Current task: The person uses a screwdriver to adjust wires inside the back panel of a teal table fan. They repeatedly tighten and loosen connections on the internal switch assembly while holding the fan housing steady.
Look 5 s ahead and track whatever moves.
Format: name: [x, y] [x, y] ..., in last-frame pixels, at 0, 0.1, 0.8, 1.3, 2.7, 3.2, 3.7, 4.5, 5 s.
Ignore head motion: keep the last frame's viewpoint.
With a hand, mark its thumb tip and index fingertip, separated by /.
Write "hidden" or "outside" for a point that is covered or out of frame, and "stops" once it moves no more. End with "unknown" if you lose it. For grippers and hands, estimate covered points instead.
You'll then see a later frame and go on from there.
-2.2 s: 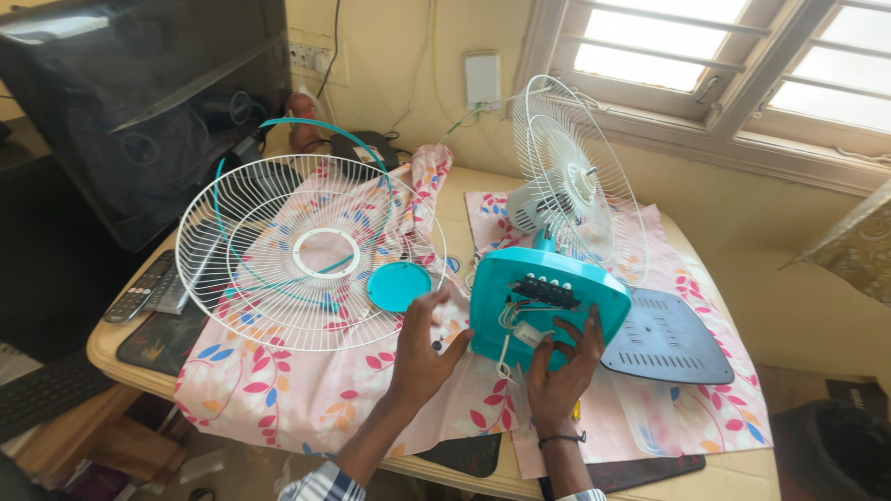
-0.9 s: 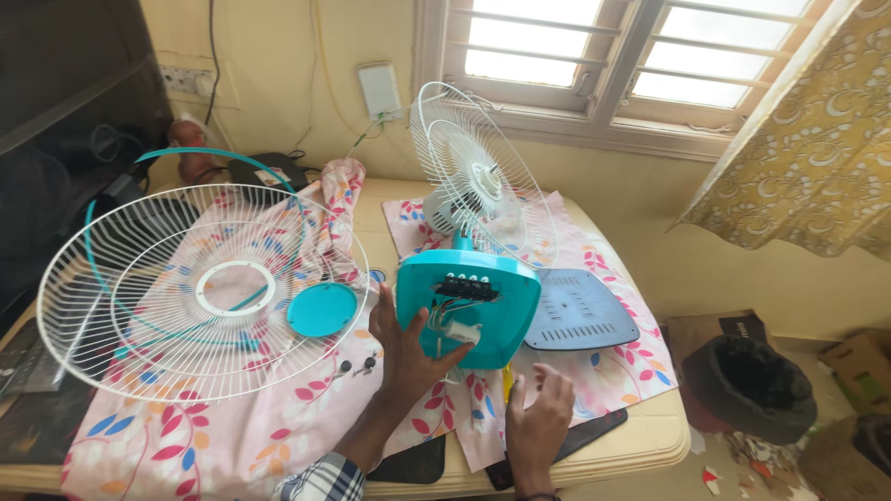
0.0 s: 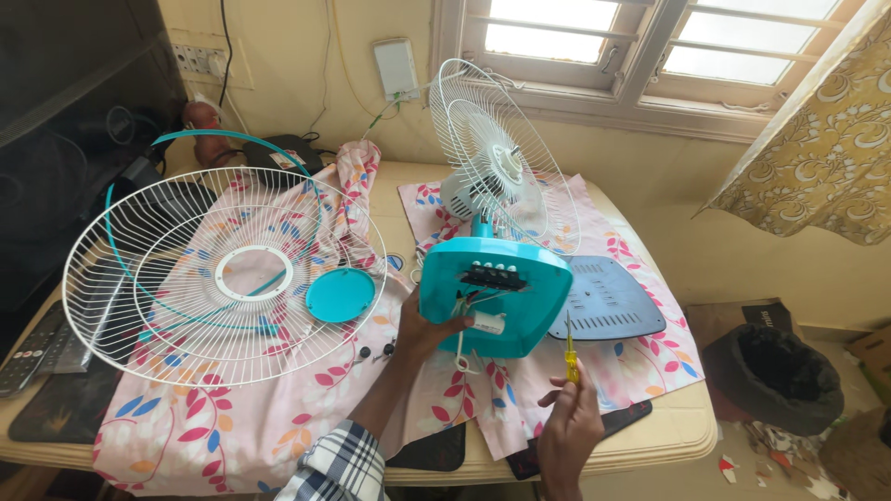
yellow-handled screwdriver: [571, 358] [570, 363] [519, 356] [532, 354] [528, 361] [519, 362] [514, 358] [512, 349] [508, 351]
left hand: [474, 320]/[454, 276] [473, 320]/[455, 282] [475, 322]/[444, 284] [497, 343]/[490, 323] [503, 330]/[501, 318] [499, 337]/[497, 313] [456, 300]/[422, 250] [481, 318]/[459, 269] [478, 318]/[457, 271]
right hand: [570, 385]/[576, 359] [569, 389]/[579, 364] [520, 369]/[534, 354] [528, 367]/[538, 351] [525, 372]/[536, 362] [510, 374]/[523, 353] [507, 369]/[519, 355] [511, 359]/[516, 347] [516, 356]/[509, 359]

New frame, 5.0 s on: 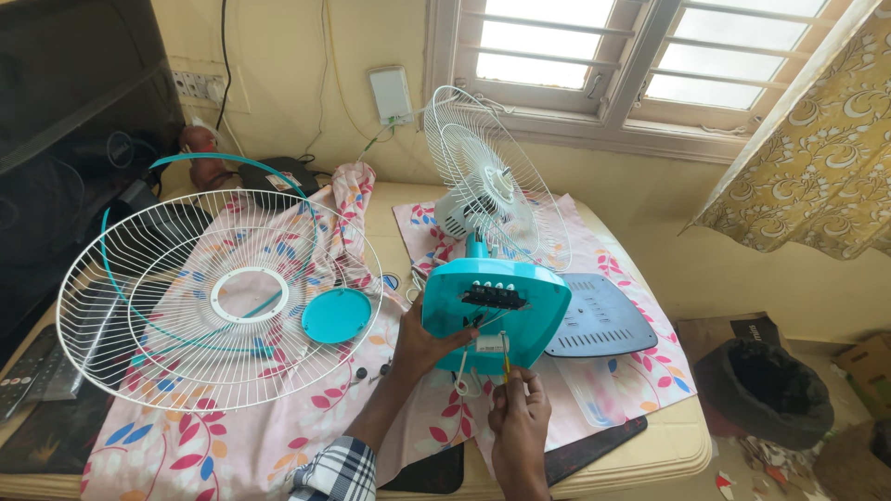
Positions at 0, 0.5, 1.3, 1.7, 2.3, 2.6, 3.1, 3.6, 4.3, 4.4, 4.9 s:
right hand: [514, 373]/[507, 376] [504, 373]/[515, 374] [514, 372]/[492, 372] [498, 376]/[503, 369] [505, 372]/[506, 358] [515, 367]/[495, 361] [524, 367]/[504, 367] [508, 382]/[519, 356] [507, 371]/[510, 352] [511, 369]/[509, 354] [511, 362]/[496, 373]

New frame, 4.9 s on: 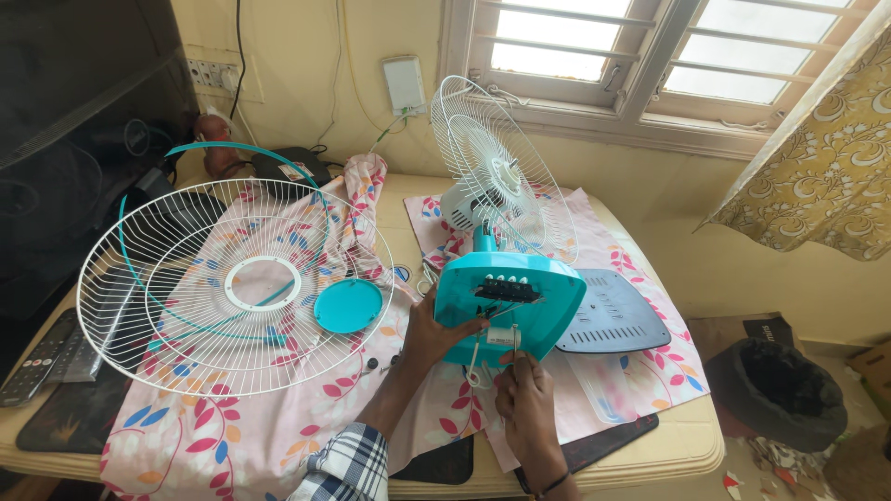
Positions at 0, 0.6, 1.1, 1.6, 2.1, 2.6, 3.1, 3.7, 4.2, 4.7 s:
right hand: [521, 355]/[506, 365] [521, 361]/[525, 360] [523, 357]/[527, 344] [521, 376]/[518, 364] [526, 360]/[506, 359] [519, 368]/[536, 346] [525, 363]/[523, 353] [531, 359]/[513, 359] [519, 376]/[532, 345] [518, 366]/[523, 345]

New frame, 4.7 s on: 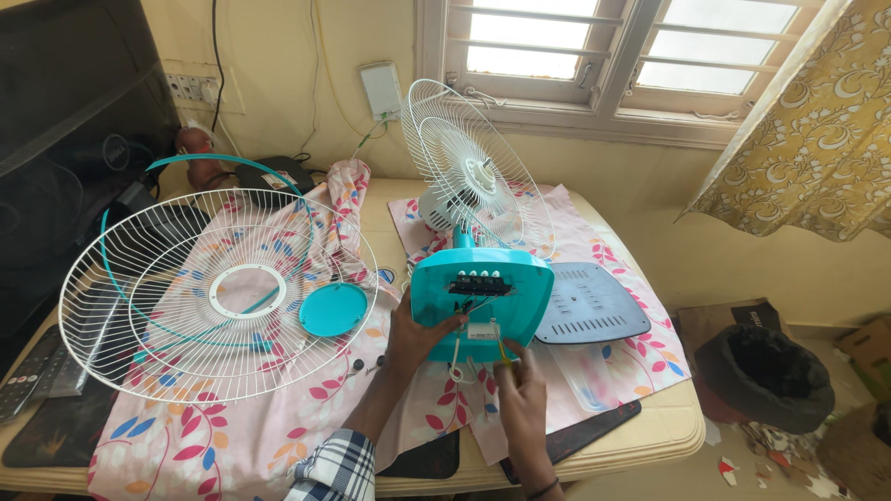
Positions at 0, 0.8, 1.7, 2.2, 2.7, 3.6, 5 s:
right hand: [497, 361]/[502, 341] [502, 364]/[483, 362] [510, 362]/[493, 356] [512, 362]/[493, 351] [501, 367]/[508, 342] [507, 371]/[503, 358] [491, 377]/[493, 356]

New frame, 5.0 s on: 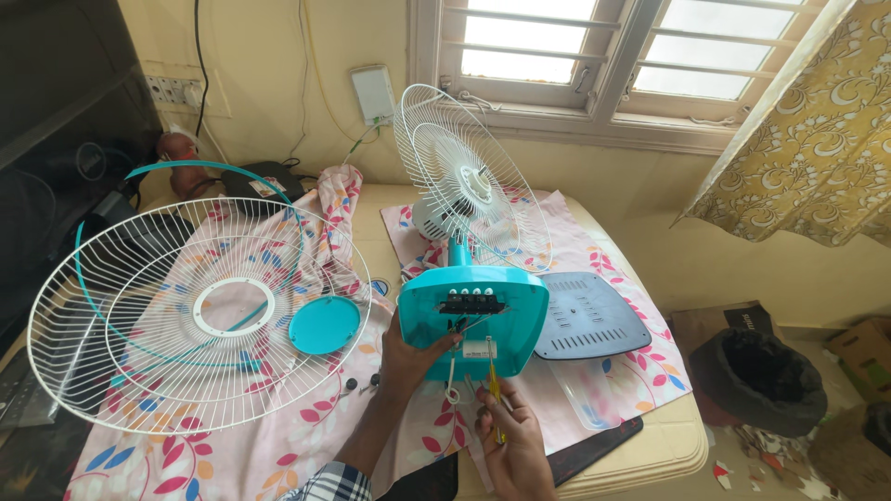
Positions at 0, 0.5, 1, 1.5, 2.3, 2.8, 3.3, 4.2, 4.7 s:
right hand: [490, 398]/[491, 376] [505, 388]/[485, 373] [494, 392]/[505, 367] [504, 386]/[481, 381] [500, 387]/[508, 367] [496, 405]/[490, 376] [499, 394]/[497, 369] [503, 401]/[499, 366] [507, 394]/[487, 376]

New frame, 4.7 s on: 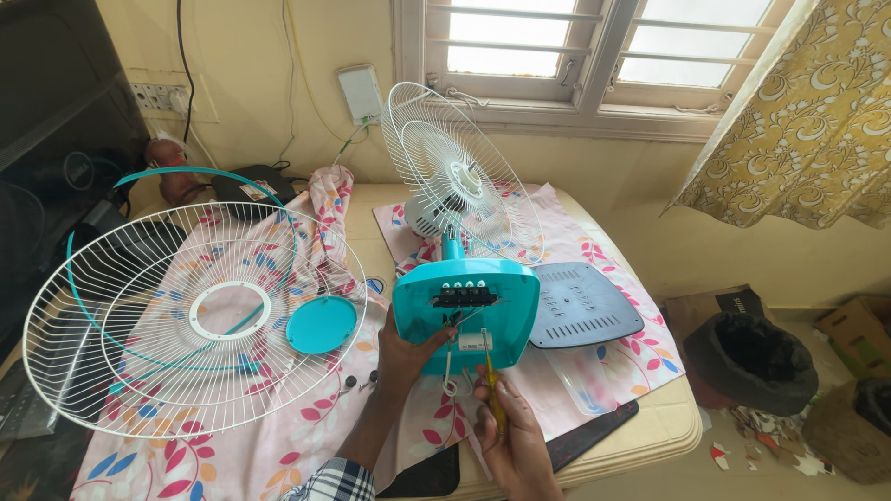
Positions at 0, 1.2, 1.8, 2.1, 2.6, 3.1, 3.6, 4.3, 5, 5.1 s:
yellow-handled screwdriver: [490, 372] [492, 366] [495, 362] [497, 369] [493, 372] [494, 370] [496, 367] [493, 371] [542, 381] [538, 380]
right hand: [504, 385]/[484, 368] [502, 382]/[489, 366] [497, 382]/[501, 356] [495, 391]/[500, 365] [489, 388]/[491, 364] [494, 382]/[495, 361] [496, 380]/[497, 357] [494, 382]/[498, 361] [538, 390]/[541, 364] [534, 390]/[536, 363]

